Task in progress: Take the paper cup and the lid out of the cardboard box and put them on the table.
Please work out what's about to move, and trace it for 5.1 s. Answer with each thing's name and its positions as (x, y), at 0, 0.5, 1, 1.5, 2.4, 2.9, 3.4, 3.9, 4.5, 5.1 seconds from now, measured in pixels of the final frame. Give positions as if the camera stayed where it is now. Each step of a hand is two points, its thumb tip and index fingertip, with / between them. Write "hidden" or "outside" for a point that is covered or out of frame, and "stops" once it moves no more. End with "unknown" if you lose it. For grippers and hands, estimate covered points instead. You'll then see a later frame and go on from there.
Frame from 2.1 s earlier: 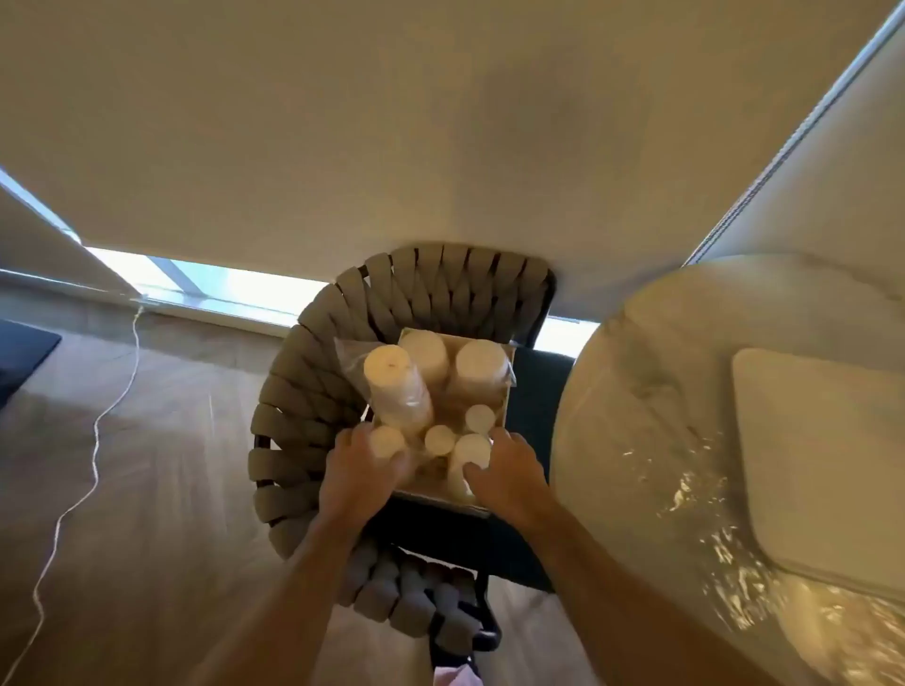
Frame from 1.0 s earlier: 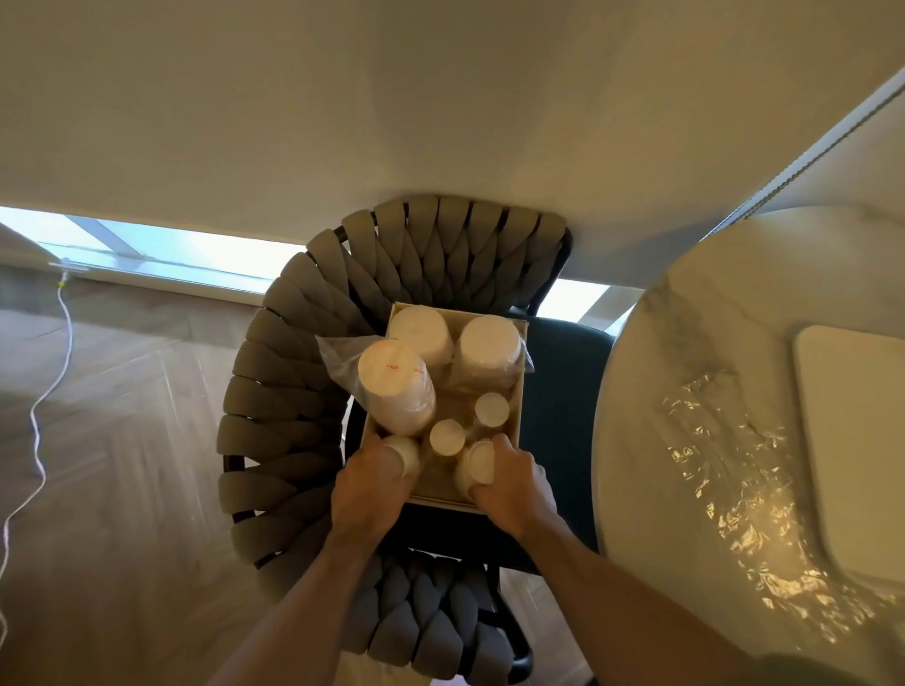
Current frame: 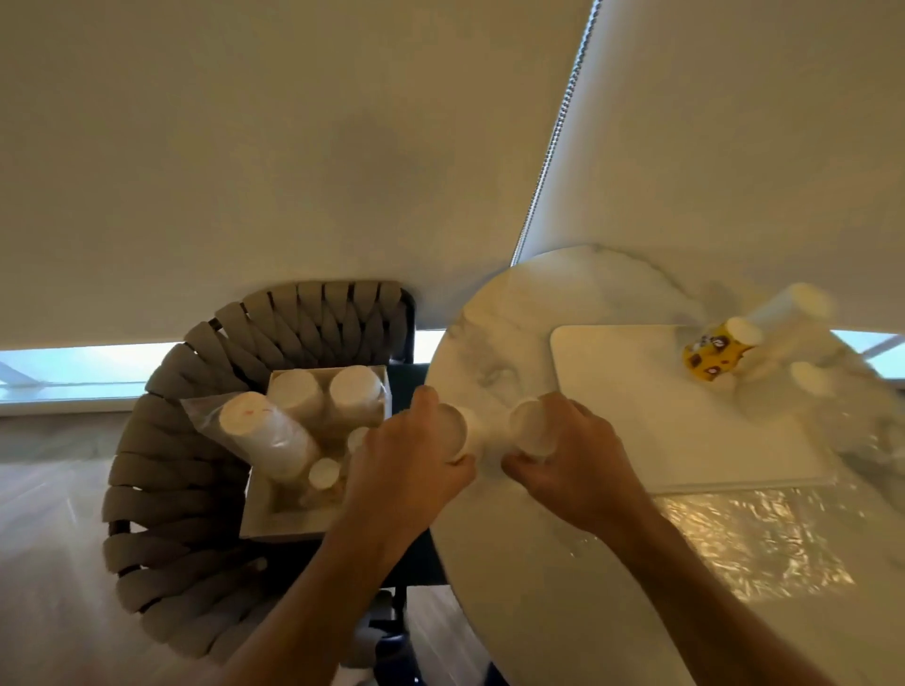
wrapped stack of small white paper cups: (455, 431) (495, 445) (497, 447) (485, 453) stops
wrapped stack of small white paper cups: (529, 427) (546, 439) stops
wrapped stack of yellow patterned cups: (324, 478) (324, 478) (324, 478) hidden hidden (334, 473) (322, 467) (367, 551) (551, 530) (542, 510)
wrapped stack of yellow patterned cups: (358, 443) (358, 443) (358, 443) (358, 443) (355, 441) (357, 452) (339, 442) (393, 514) (597, 515) (598, 514)
left hand: (477, 440)/(441, 398) (519, 458)/(485, 409) (529, 478)/(483, 399) (393, 492)/(385, 468) (340, 490)/(343, 470) (332, 496)/(339, 472) (311, 483)/(318, 457) (366, 573)/(378, 535) (575, 560)/(556, 508) (572, 540)/(545, 484)
right hand: (504, 460)/(531, 423) (540, 465)/(560, 432) (533, 469)/(556, 423) (479, 448)/(486, 366) (346, 450)/(359, 421) (354, 455)/(358, 443) (342, 452)/(349, 436) (390, 541)/(397, 488) (609, 531)/(624, 508) (597, 521)/(610, 496)

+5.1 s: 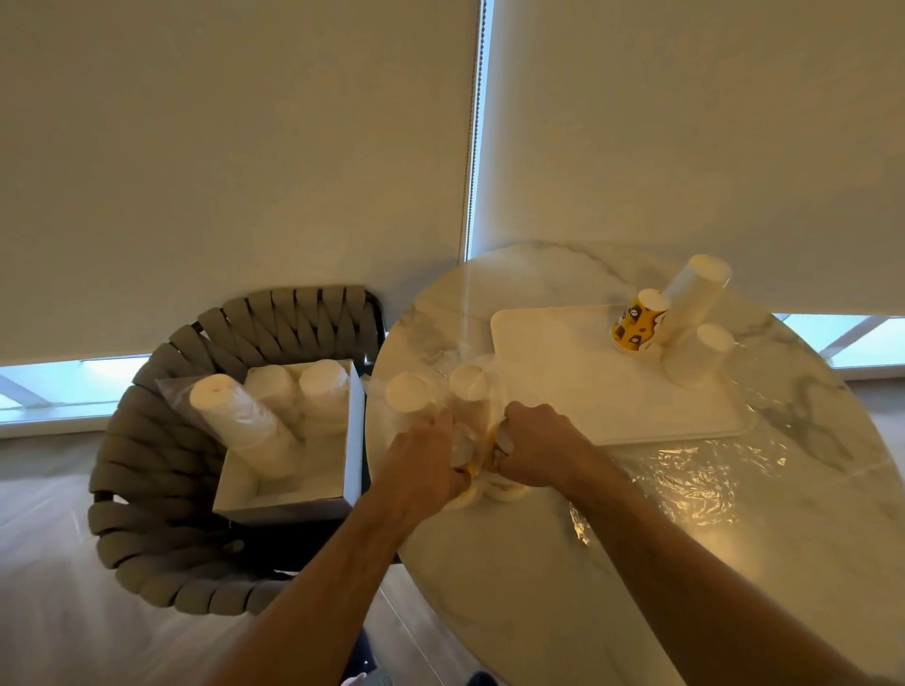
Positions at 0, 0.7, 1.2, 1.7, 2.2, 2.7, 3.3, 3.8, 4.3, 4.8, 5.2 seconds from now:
tall wrapped stack of large white paper cups: (245, 424) (245, 424) (245, 424) (232, 423) (251, 429) (266, 380) (406, 296) (468, 316) (469, 334) (475, 373) (475, 373)
left hand: (475, 471)/(456, 427) (367, 425)/(371, 409) (217, 436)/(180, 409) (211, 412)/(227, 398) (230, 439)/(222, 395) (243, 423)/(225, 371) (344, 362)/(349, 299) (410, 348)/(427, 320) (419, 347)/(437, 336) (376, 345)/(388, 338) (291, 388)/(301, 383)
right hand: (494, 451)/(512, 434) (445, 375)/(448, 347) (234, 381)/(250, 344) (178, 406)/(176, 384) (197, 396)/(207, 382) (179, 326)/(187, 295) (293, 213)/(300, 175) (404, 241)/(410, 207) (415, 261)/(422, 229) (368, 257)/(410, 231) (256, 223)/(253, 189)

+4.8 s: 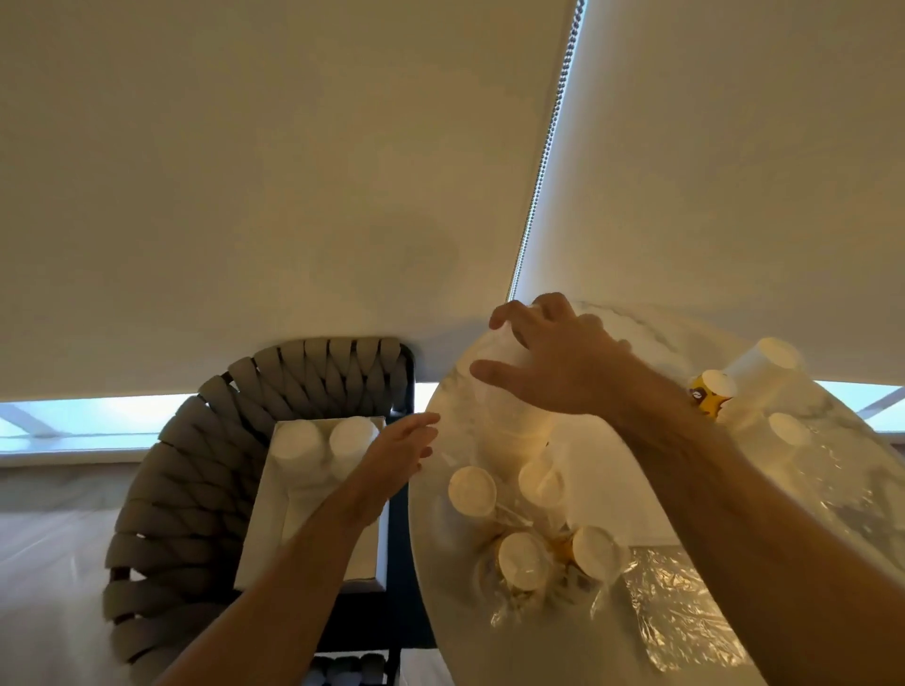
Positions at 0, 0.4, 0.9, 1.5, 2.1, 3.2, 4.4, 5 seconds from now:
wrapped stack of white lids: (298, 447) (298, 447) (298, 447) (298, 449) (302, 446) (292, 419) (880, 539) (901, 513)
wrapped stack of white lids: (353, 441) (353, 441) (353, 441) (352, 439) (351, 438) (421, 417) outside outside
left hand: (430, 428)/(441, 419) (336, 473)/(346, 465) (267, 466)/(270, 471) (297, 442)/(300, 460) (304, 441)/(300, 451) (270, 451)/(271, 393) outside/(865, 543) outside/(855, 505)
right hand: (453, 362)/(487, 323) (339, 326)/(335, 287) (318, 435)/(337, 433) (341, 435)/(360, 451) (338, 430)/(359, 453) (395, 459)/(416, 430) outside outside

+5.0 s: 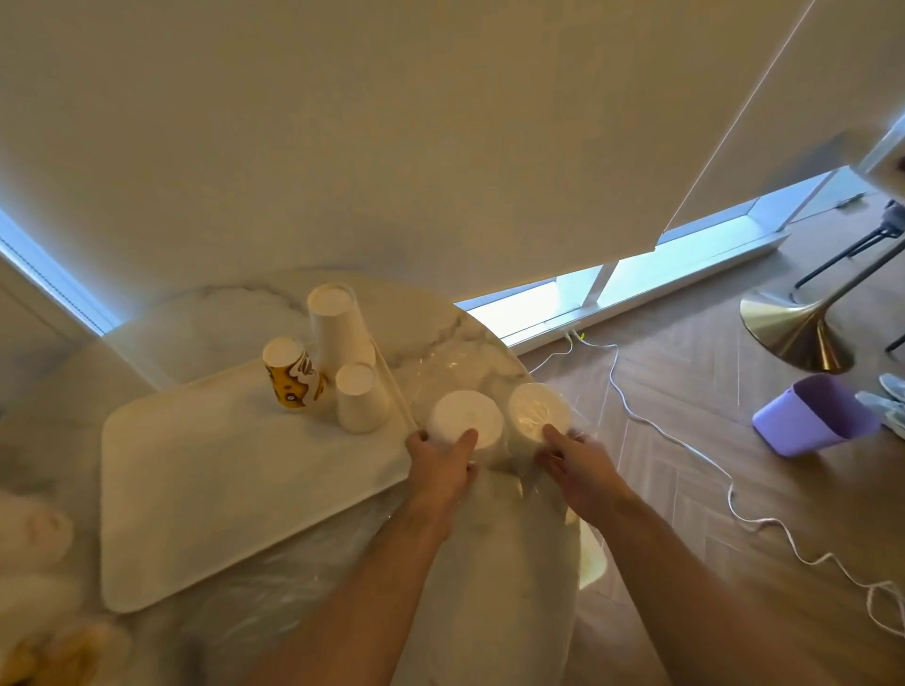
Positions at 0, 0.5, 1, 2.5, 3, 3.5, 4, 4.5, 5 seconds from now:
left hand: (474, 432)/(436, 430) (476, 436)/(434, 427) (450, 457)/(443, 452) outside unknown
right hand: (542, 433)/(540, 435) (537, 426)/(557, 433) (516, 423)/(517, 404) outside unknown

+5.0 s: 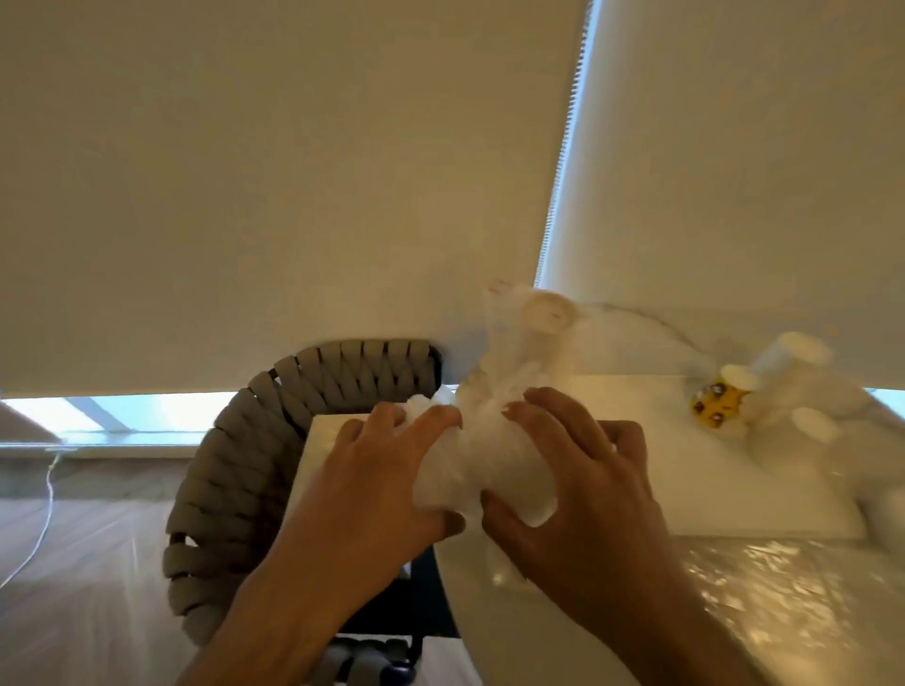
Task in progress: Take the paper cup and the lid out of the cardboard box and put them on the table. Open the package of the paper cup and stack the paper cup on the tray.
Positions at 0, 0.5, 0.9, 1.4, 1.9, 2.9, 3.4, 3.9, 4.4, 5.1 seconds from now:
tall wrapped stack of large white paper cups: (526, 344) (526, 344) (526, 344) (526, 344) (526, 344) (526, 344) (526, 344) (526, 344) (526, 344) (531, 379)
wrapped stack of translucent lids: (438, 460) (727, 532) (887, 491) outside (903, 430) (888, 436) (898, 435) (881, 437) stops
wrapped stack of translucent lids: (512, 460) (874, 544) outside outside outside outside outside outside stops
left hand: (476, 517)/(470, 407) (762, 583)/(762, 452) outside outside outside/(887, 394) (897, 461)/(869, 415) outside/(881, 415) outside (793, 443)/(774, 416) (598, 535)/(561, 468)
right hand: (474, 508)/(498, 409) (830, 576)/(820, 460) outside outside outside outside outside outside (813, 402)/(798, 378) (521, 368)/(527, 308)

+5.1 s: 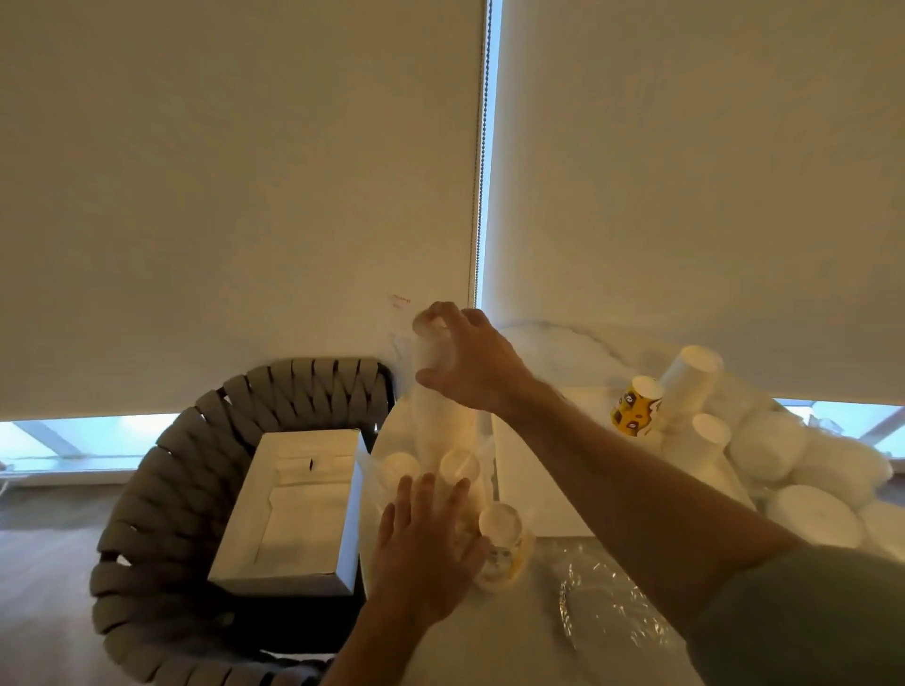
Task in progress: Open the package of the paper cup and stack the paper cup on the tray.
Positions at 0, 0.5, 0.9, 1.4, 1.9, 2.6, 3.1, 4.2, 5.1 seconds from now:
tall wrapped stack of large white paper cups: (441, 389) (450, 377) (529, 299) (591, 358) (639, 386) (584, 474) (588, 518) (597, 501) (605, 503)
left hand: (487, 530)/(461, 470) (485, 518)/(462, 465) (492, 385)/(499, 423) (640, 348)/(609, 344) (845, 494)/(750, 390) (794, 539)/(697, 392) (732, 526)/(674, 426) (730, 549)/(670, 437) (757, 561)/(669, 423)
right hand: (415, 377)/(421, 323) (427, 344)/(445, 296) (585, 246)/(644, 203) (818, 390)/(845, 376) (875, 510)/(845, 380) (708, 547)/(688, 423) (707, 474)/(675, 485) (778, 388)/(803, 381) (776, 503)/(806, 517)

